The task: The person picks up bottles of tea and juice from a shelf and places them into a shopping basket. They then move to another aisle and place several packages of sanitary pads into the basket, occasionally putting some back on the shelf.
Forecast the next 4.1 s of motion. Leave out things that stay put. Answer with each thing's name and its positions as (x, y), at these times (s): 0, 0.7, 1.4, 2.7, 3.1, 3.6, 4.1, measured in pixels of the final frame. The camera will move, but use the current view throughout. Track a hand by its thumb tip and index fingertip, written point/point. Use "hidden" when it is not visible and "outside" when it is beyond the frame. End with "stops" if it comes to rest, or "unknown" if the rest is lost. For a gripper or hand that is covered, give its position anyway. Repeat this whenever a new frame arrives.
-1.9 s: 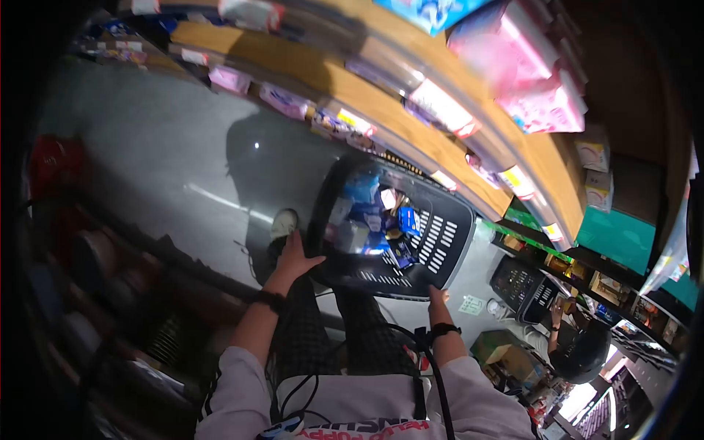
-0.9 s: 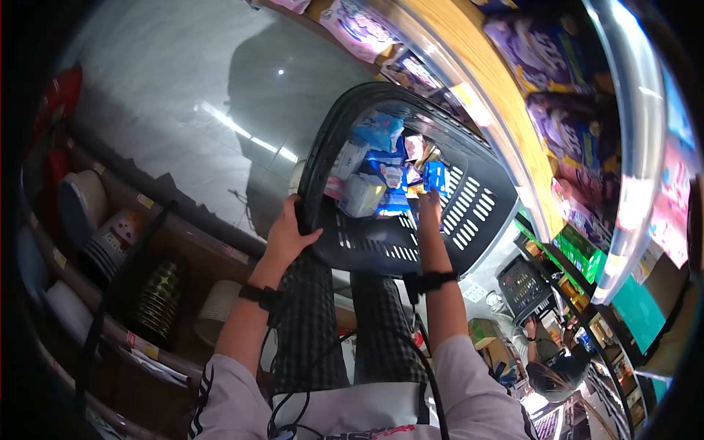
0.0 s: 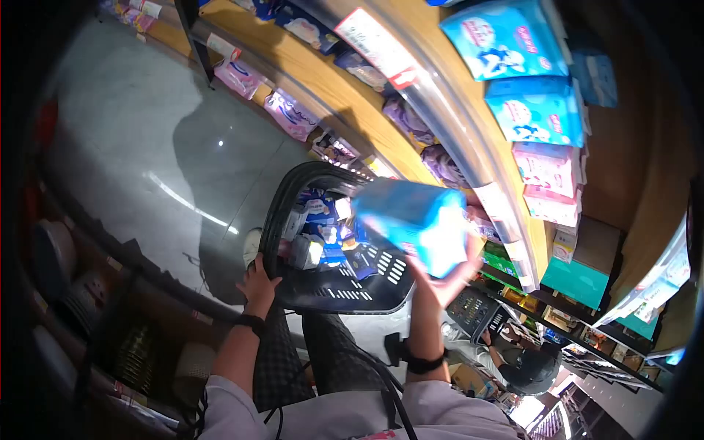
black shopping basket: (341, 242) (356, 254) (353, 247) (353, 259) stops
light blue sanitary pad pack: (412, 223) (529, 125) (558, 165) stops
white and yellow sanitary pad pack: (306, 252) (306, 252) (306, 252) (405, 263) (458, 289) (497, 273) (520, 271)
left hand: (279, 282)/(259, 255) (289, 280)/(273, 252) (290, 279)/(275, 253) (553, 431)/(576, 381) outside/(575, 414) (493, 437)/(500, 419) outside
right hand: (411, 249)/(463, 232) (542, 168)/(575, 153) (363, 238)/(368, 230) (536, 425)/(591, 371) outside/(555, 407) (554, 368)/(555, 353) (565, 357)/(566, 342)

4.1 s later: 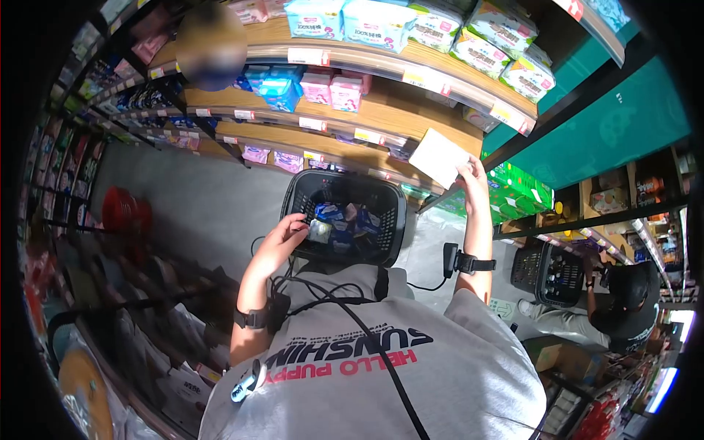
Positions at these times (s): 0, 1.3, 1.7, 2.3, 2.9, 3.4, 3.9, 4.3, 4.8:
white and yellow sanitary pad pack: (440, 157) (337, 196) (383, 208) (431, 105) (401, 102) (376, 100) stops
white and yellow sanitary pad pack: (320, 231) (320, 231) (320, 231) (320, 231) (320, 231) (320, 231) (322, 228) (302, 196) (366, 164)
left hand: (304, 233)/(305, 219) (315, 229)/(297, 183) (331, 226)/(328, 221) (326, 237)/(323, 234) (300, 230)/(298, 226) (281, 233)/(273, 226) (281, 232)/(272, 224) (293, 194)/(289, 187) (330, 194)/(322, 177)
right hand: (458, 163)/(462, 155) (366, 222)/(360, 199) (390, 220)/(397, 193) (434, 118)/(447, 100) (400, 110)/(414, 91) (339, 165)/(340, 156) (309, 225)/(325, 219) (297, 200)/(307, 176) (358, 177)/(371, 150)

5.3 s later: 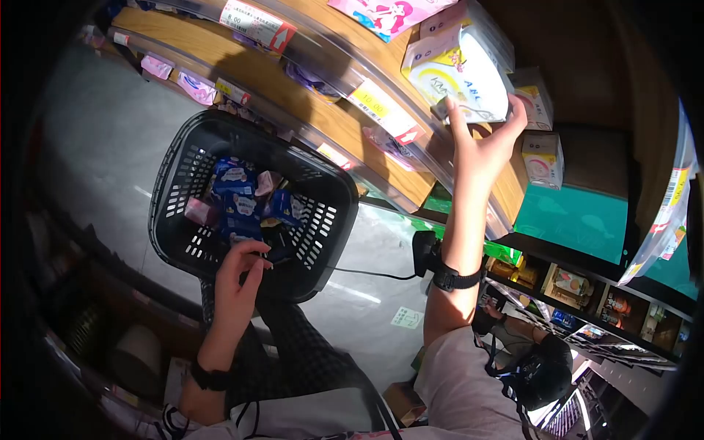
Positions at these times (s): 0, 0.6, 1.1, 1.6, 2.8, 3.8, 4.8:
black shopping basket: (253, 205) (253, 205) (253, 205) (253, 205) (249, 207) (237, 198) (237, 198)
small white pad pack with pink and yellow print: (542, 159) (542, 159) (543, 158) (524, 161) hidden hidden hidden
bright pink sanitary pad pack: (200, 211) (200, 211) (200, 211) (200, 211) (200, 211) (189, 205) outside
left hand: (259, 262)/(262, 247) (203, 242)/(201, 227) (188, 241)/(182, 223) (195, 242)/(191, 227) (163, 241)/(149, 221) (144, 189)/(144, 155) (162, 248)/(163, 233)
right hand: (450, 103)/(505, 94) (374, 216)/(375, 200) (541, 152)/(569, 170) (531, 158)/(545, 165) (204, 228)/(212, 205) (173, 208)/(202, 183) outside

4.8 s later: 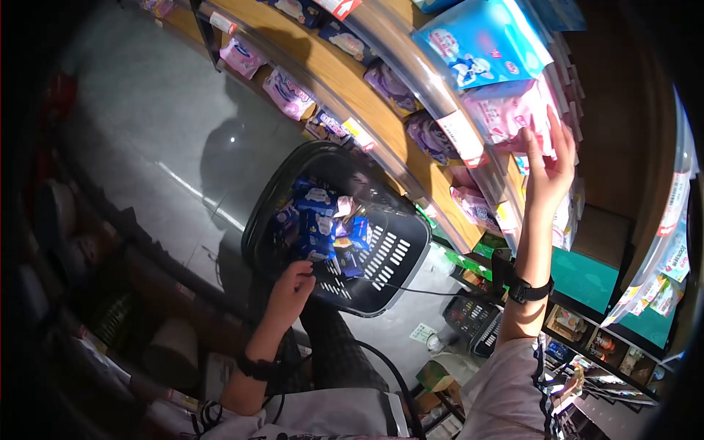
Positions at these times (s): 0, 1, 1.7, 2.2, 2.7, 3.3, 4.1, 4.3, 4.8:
pale pink sanitary pad pack: (344, 206) (345, 202) (336, 202) (365, 239) (405, 299) (430, 424) outside hidden hidden
left hand: (313, 280)/(308, 264) (263, 252)/(242, 236) (261, 243)/(238, 216) (359, 265)/(351, 221) (397, 313)/(408, 315) (402, 428)/(414, 409) outside unknown
right hand: (526, 134)/(550, 113) (340, 208)/(347, 198) (347, 214)/(347, 214) (398, 254)/(397, 231) (461, 297)/(417, 259) (449, 397)/(407, 379) outside/(530, 433) outside/(556, 437) outside/(562, 422)

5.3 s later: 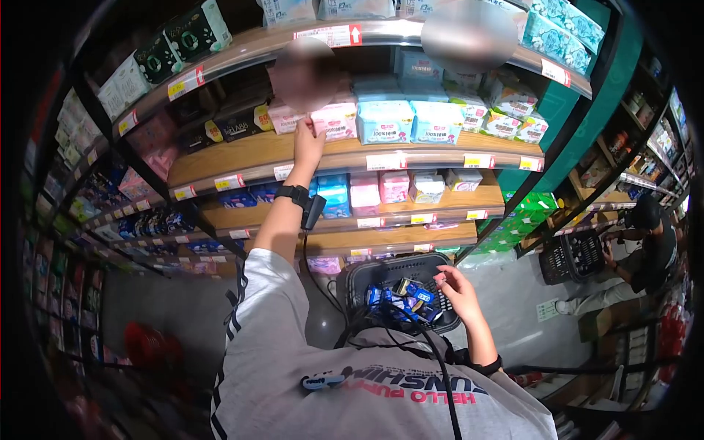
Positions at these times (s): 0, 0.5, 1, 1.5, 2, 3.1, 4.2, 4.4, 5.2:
dark blue cotton pad pack: (375, 297) (375, 297) (375, 297) (375, 297) hidden (371, 289) (310, 312) (311, 318) (258, 240)
left hand: (326, 133)/(309, 120) (331, 224)/(325, 211) (380, 358)/(371, 356) (367, 332)/(350, 335) (367, 333)/(353, 334) (391, 338)/(359, 316) (272, 316)/(276, 310) (273, 328)/(281, 324) (330, 368)/(327, 361)
right hand: (440, 284)/(439, 270) (455, 291)/(450, 282) (447, 319)/(444, 311) (402, 306)/(403, 306) (370, 288)/(380, 284) (481, 261)/(471, 255) (308, 314)/(312, 301) (311, 312)/(313, 306) (269, 247)/(269, 236)

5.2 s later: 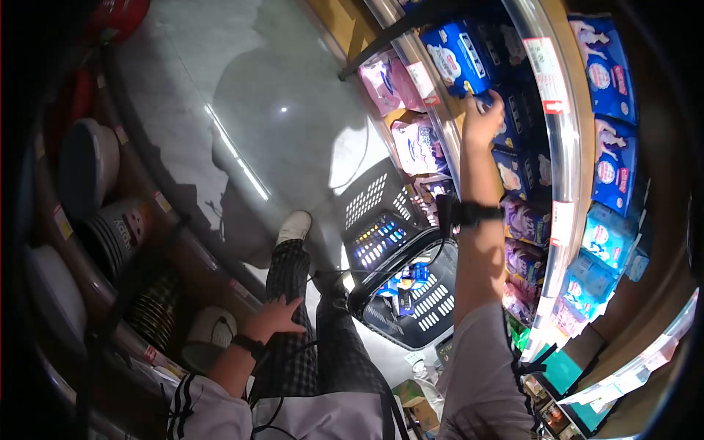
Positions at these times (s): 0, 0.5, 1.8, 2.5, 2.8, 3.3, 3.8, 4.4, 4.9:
black shopping basket: (407, 280) (407, 280) (376, 237) (385, 251) (390, 253) (396, 253) (391, 251) stops
dark blue cotton pad pack: (456, 59) hidden hidden hidden (469, 93) (469, 93) (469, 93) (469, 93) hidden
dark blue cotton pad pack: hidden hidden (368, 230) (370, 231) (414, 252) (485, 191) (487, 127) hidden hidden
left hand: (305, 330)/(299, 296) (335, 278)/(335, 264) (323, 256)/(320, 224) (327, 260)/(328, 227) (330, 266)/(333, 231) (333, 270)/(337, 238) (332, 268)/(335, 234) (335, 265)/(338, 234) (339, 266)/(340, 237)
right hand: (467, 102)/(491, 99) (400, 275)/(413, 268) (374, 230)/(367, 234) (380, 230)/(375, 226) (428, 269)/(434, 262) (508, 225)/(520, 211) (504, 166)/(519, 153) (388, 262)/(391, 257) (366, 262)/(367, 250)

